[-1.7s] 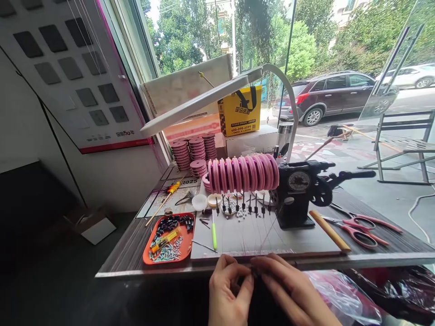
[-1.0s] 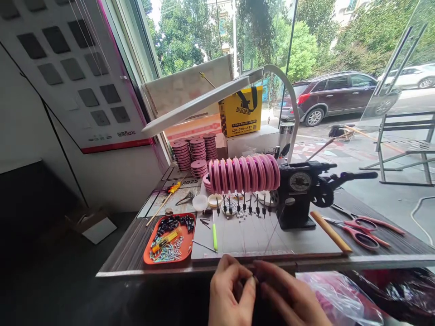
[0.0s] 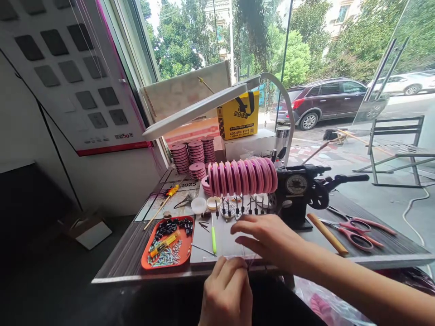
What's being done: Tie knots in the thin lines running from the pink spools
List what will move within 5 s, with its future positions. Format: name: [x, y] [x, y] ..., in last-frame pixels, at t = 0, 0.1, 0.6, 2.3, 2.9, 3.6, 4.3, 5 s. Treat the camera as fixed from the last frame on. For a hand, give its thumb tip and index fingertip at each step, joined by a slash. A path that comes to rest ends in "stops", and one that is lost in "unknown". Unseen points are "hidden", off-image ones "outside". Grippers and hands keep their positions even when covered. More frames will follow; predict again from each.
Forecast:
thin line with small beads and metal fittings: [247, 265] [247, 264] [254, 278] [268, 288] [271, 287] [272, 287] [265, 284] [273, 287]
left hand: [240, 273]/[256, 281] [242, 274]/[258, 284] [255, 282]/[259, 286] [266, 288]/[265, 293] [265, 294]/[276, 309] [268, 295]/[276, 309] [264, 286]/[269, 300] [268, 295]/[275, 307]
right hand: [240, 239]/[237, 246] [247, 240]/[242, 249] [269, 290]/[261, 306] unknown

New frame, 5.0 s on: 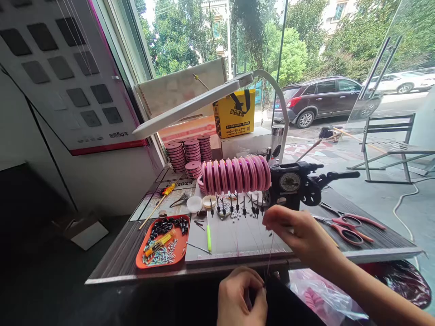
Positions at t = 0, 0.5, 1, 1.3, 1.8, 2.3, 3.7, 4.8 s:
thin line with small beads and metal fittings: [265, 284] [258, 281] [260, 285] [250, 278] [238, 265] hidden [241, 263] [247, 261]
left hand: [261, 292]/[267, 304] [257, 285]/[254, 285] [259, 285]/[258, 293] [252, 280]/[254, 291] [239, 277]/[254, 277] [244, 277]/[262, 288] [247, 270]/[256, 279] [243, 281]/[257, 281]
right hand: [267, 223]/[266, 229] [279, 310]/[270, 318] [273, 317]/[259, 314] [249, 271]/[254, 289] [235, 256]/[236, 260] [244, 268]/[246, 282] [247, 255]/[251, 266] [240, 249]/[246, 256]

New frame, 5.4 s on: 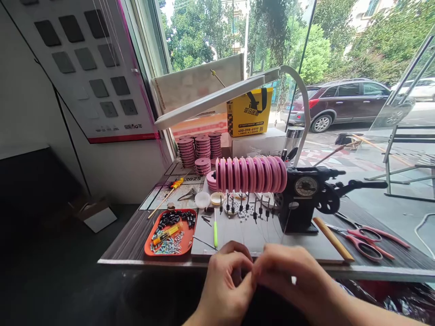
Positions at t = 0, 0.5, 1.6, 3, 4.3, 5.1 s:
thin line with small beads and metal fittings: [254, 273] [264, 273] [262, 277] [258, 282] [250, 284] [263, 287]
left hand: [256, 276]/[261, 282] [258, 281]/[257, 279] [261, 281]/[260, 283] [255, 285]/[259, 291] [266, 283]/[253, 297] [262, 294]/[260, 301]
right hand: [254, 268]/[259, 288] [268, 290]/[261, 299] [265, 306]/[260, 311] [252, 278]/[250, 282] [248, 285]/[255, 295] [267, 280]/[268, 294]

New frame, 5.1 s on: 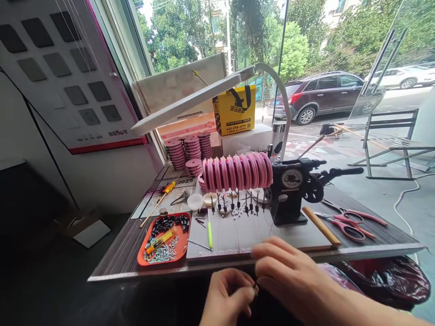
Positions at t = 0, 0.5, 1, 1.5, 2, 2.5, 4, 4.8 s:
thin line with small beads and metal fittings: [256, 285] [269, 296] [271, 304] [270, 300] [271, 301] [276, 306] [273, 308] [269, 307]
left hand: [257, 292]/[255, 299] [271, 302]/[265, 305] [273, 307]/[275, 315] [271, 299]/[268, 311] [270, 302]/[270, 308] [276, 316]/[275, 311] [263, 317]/[269, 310] [281, 319]/[269, 318]
right hand: [259, 278]/[261, 293] [277, 318]/[273, 324] unknown

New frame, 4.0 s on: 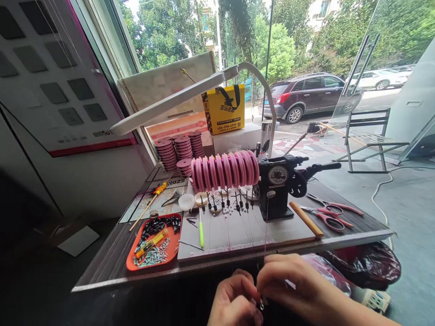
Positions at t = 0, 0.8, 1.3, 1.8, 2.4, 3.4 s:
thin line with small beads and metal fittings: [261, 303] [257, 303] [256, 297] [259, 300] [249, 281] [216, 287]
left hand: [252, 313]/[257, 305] [269, 313]/[258, 313] [260, 303]/[254, 297] [265, 302]/[263, 296] [248, 277]/[242, 285] [211, 280]/[212, 276]
right hand: [255, 285]/[258, 304] [252, 292]/[265, 315] [261, 317]/[257, 319] [271, 247]/[275, 270] [263, 254]/[266, 273] [228, 270]/[229, 281]

